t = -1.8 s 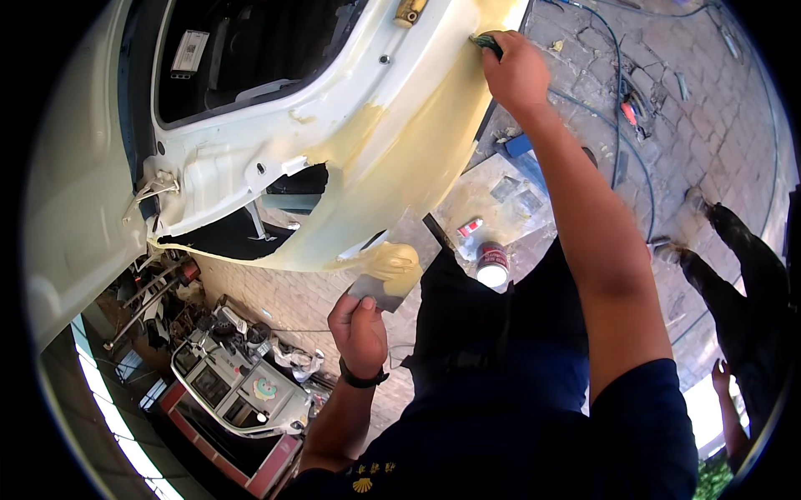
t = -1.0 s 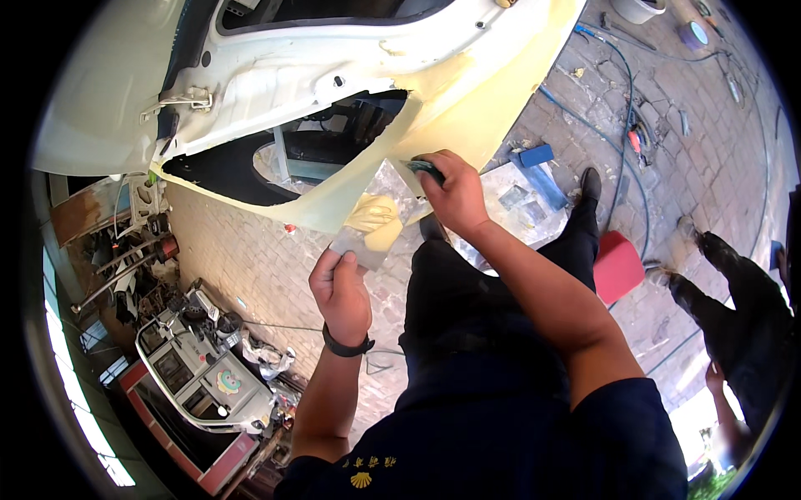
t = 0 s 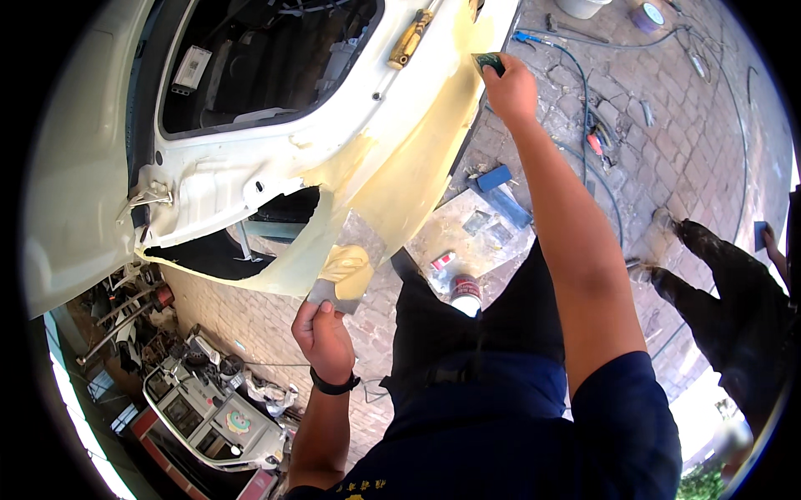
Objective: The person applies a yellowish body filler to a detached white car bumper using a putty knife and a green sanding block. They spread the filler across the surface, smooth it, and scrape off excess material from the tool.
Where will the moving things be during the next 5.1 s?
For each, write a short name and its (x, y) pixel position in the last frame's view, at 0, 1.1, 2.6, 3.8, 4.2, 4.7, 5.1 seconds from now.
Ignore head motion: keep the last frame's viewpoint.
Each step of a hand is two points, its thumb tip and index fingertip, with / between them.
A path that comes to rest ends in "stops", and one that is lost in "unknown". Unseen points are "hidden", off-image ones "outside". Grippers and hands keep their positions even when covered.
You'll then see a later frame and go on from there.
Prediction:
metal putty knife with yellow filler: (347, 265) (310, 310) (326, 312) (394, 214) (412, 245) (407, 248) (408, 239)
green filler spreader: (488, 62) (337, 235) (363, 207) (502, 104) (458, 122) (479, 70) (459, 146)
left hand: (324, 304)/(328, 290) (295, 344)/(298, 336) (309, 347)/(313, 336) (361, 251)/(370, 241) (383, 277)/(390, 274) (381, 279)/(386, 278) (378, 274)/(386, 267)
right hand: (486, 68)/(489, 59) (339, 239)/(335, 228) (364, 211)/(361, 200) (501, 104)/(504, 94) (462, 130)/(460, 121) (481, 81)/(476, 70) (455, 149)/(455, 139)

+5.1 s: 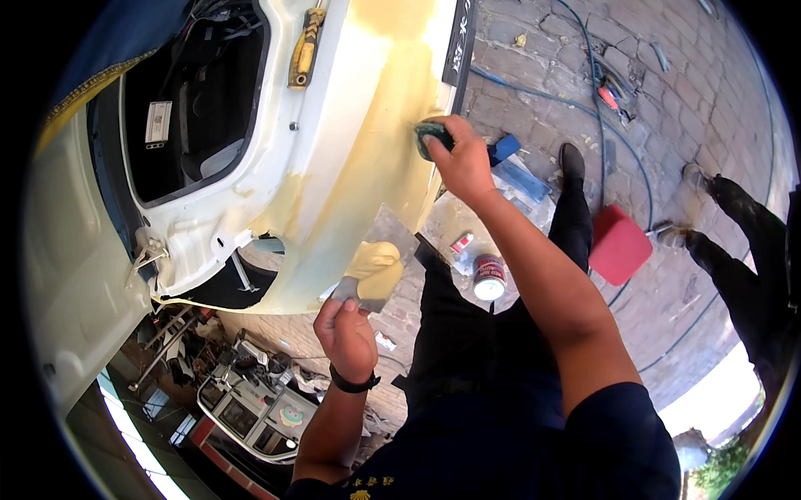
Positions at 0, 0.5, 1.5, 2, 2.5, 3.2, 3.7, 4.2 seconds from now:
metal putty knife with yellow filler: (377, 261) (390, 258) (397, 230) (398, 204) (357, 183) (378, 192) (382, 197) (375, 212)
green filler spreader: (431, 137) (448, 80) (440, 109) (447, 133) (428, 186) (432, 105) (432, 98) (430, 129)
left hand: (348, 304)/(356, 296) (359, 299)/(367, 288) (361, 274)/(371, 256) (363, 243)/(376, 227) (329, 219)/(340, 208) (342, 238)/(353, 216) (344, 240)/(353, 215) (340, 257)/(348, 232)
right hand: (426, 142)/(424, 130) (445, 87)/(451, 83) (442, 95)/(440, 91) (446, 136)/(440, 124) (439, 184)/(433, 173) (437, 96)/(439, 90) (440, 87)/(439, 81) (429, 128)/(433, 119)

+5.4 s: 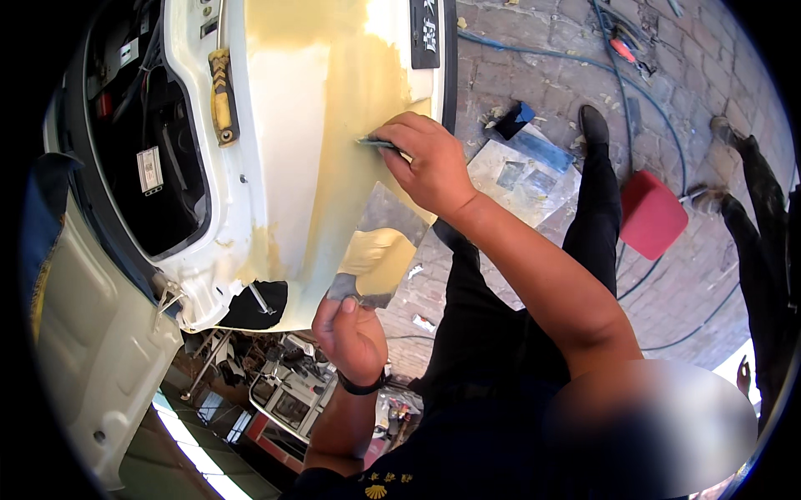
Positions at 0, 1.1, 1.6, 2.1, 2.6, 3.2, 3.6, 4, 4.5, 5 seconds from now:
metal putty knife with yellow filler: (379, 249) (381, 272) (386, 274) (379, 274) (395, 273) (390, 236) (405, 196) (363, 202) (390, 227) (390, 216)
green filler spreader: (379, 144) (370, 152) (364, 28) (434, 108) (417, 102) (459, 177) (407, 233) (453, 160) (439, 116) (424, 149)
left hand: (345, 303)/(351, 299) (352, 326)/(359, 321) (355, 327)/(364, 308) (350, 329)/(358, 306) (364, 325)/(370, 295) (362, 278)/(370, 255) (380, 246)/(393, 238) (333, 253)/(345, 238) (357, 271)/(365, 246) (354, 257)/(363, 230)
right hand: (391, 139)/(386, 126) (390, 156)/(375, 144) (397, 37)/(367, 20) (433, 121)/(426, 102) (422, 109)/(415, 94) (460, 185)/(455, 165) (430, 247)/(413, 228) (453, 156)/(453, 148) (438, 116)/(440, 111) (429, 142)/(423, 135)

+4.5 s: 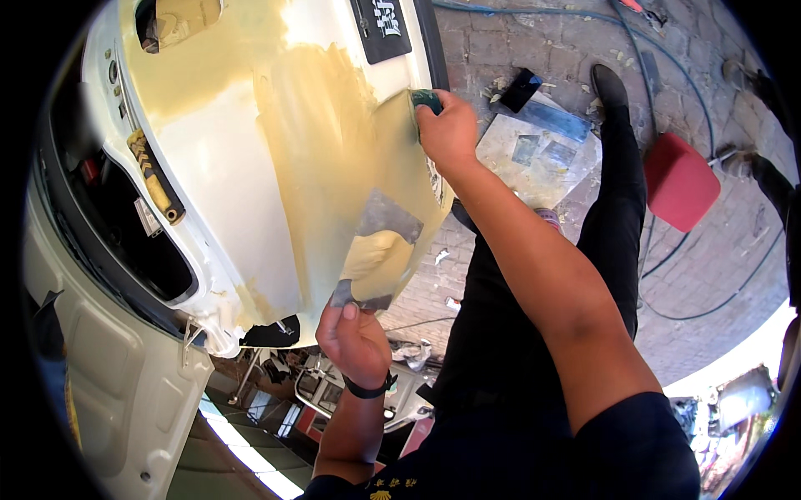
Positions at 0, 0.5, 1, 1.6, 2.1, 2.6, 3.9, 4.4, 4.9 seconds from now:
metal putty knife with yellow filler: (377, 254) (372, 244) (379, 194) (357, 226) (365, 220) (363, 233) (364, 260) (359, 264) (357, 278)
green filler spreader: (424, 105) (408, 151) (383, 241) (428, 106) (434, 118) (404, 126) (406, 117) (381, 133) (390, 72)
left hand: (347, 308)/(353, 278) (339, 297)/(346, 264) (356, 254)/(369, 232) (324, 288)/(330, 254) (327, 285)/(333, 247) (326, 297)/(330, 256) (330, 323)/(330, 284) (323, 331)/(326, 288) (326, 342)/(330, 308)
right hand: (422, 106)/(425, 99) (411, 142)/(405, 135) (413, 251)/(385, 237) (427, 98)/(428, 94) (425, 113)/(424, 108) (398, 117)/(398, 114) (404, 112)/(407, 107) (377, 123)/(377, 123) (391, 81)/(389, 63)

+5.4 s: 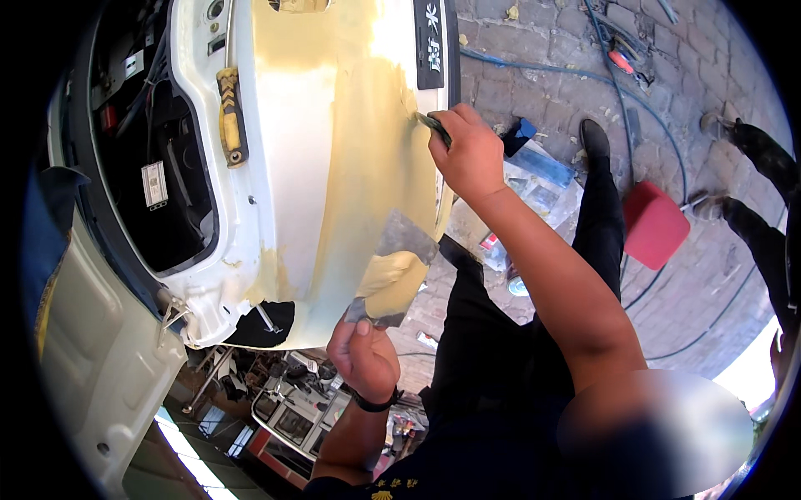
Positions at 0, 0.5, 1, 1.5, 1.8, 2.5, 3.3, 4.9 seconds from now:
metal putty knife with yellow filler: (393, 274) (399, 277) (401, 279) (407, 279) (409, 279) (406, 284) (412, 296) (408, 304)
green filler spreader: (434, 126) (417, 93) (445, 118) (418, 95) (440, 105) (420, 94) (451, 151) (399, 206)
left hand: (359, 324)/(367, 293) (365, 329)/(373, 298) (367, 331)/(375, 301) (372, 333)/(382, 300) (374, 333)/(384, 300) (373, 338)/(383, 306) (380, 345)/(387, 311) (373, 354)/(375, 319)
right hand: (435, 133)/(431, 120) (425, 100)/(413, 89) (443, 126)/(436, 111) (423, 102)/(416, 93) (439, 114)/(433, 104) (414, 85)/(416, 82) (453, 144)/(449, 136) (409, 186)/(403, 177)

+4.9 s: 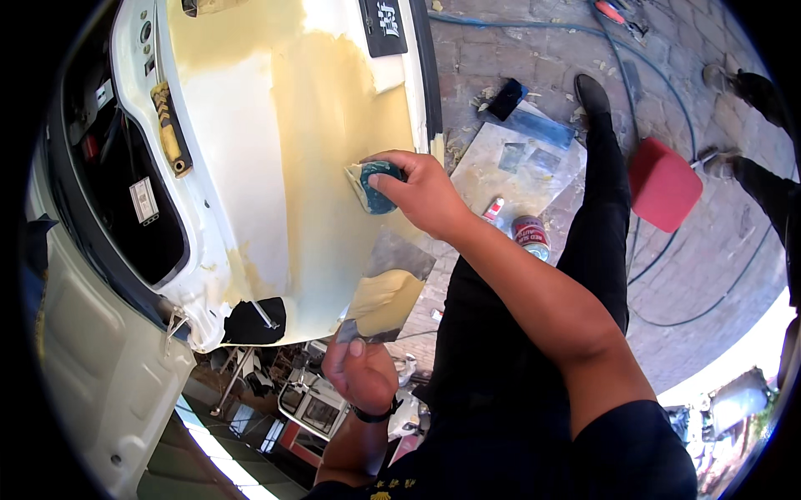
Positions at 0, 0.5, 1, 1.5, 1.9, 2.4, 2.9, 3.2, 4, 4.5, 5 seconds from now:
metal putty knife with yellow filler: (387, 292) (383, 300) (376, 305) (337, 279) (301, 219) (305, 220) (329, 209) (332, 222) (348, 231) (335, 230) (344, 235)
green filler spreader: (374, 185) (415, 121) (382, 194) (444, 131) (306, 252) outside (308, 8) outside outside outside (322, 27)
left hand: (353, 350)/(353, 311) (353, 353)/(357, 319) (346, 354)/(353, 319) (314, 325)/(327, 304) (289, 278)/(311, 251) (292, 289)/(301, 278) (317, 284)/(316, 270) (321, 293)/(318, 278) (334, 294)/(337, 279) (324, 294)/(328, 283) (332, 297)/(335, 286)
right hand: (382, 162)/(376, 154) (415, 109)/(411, 104) (386, 176)/(379, 166) (450, 129)/(437, 112) (357, 263)/(299, 258) outside (315, 9)/(309, 2) outside outside outside (320, 16)/(310, 10)

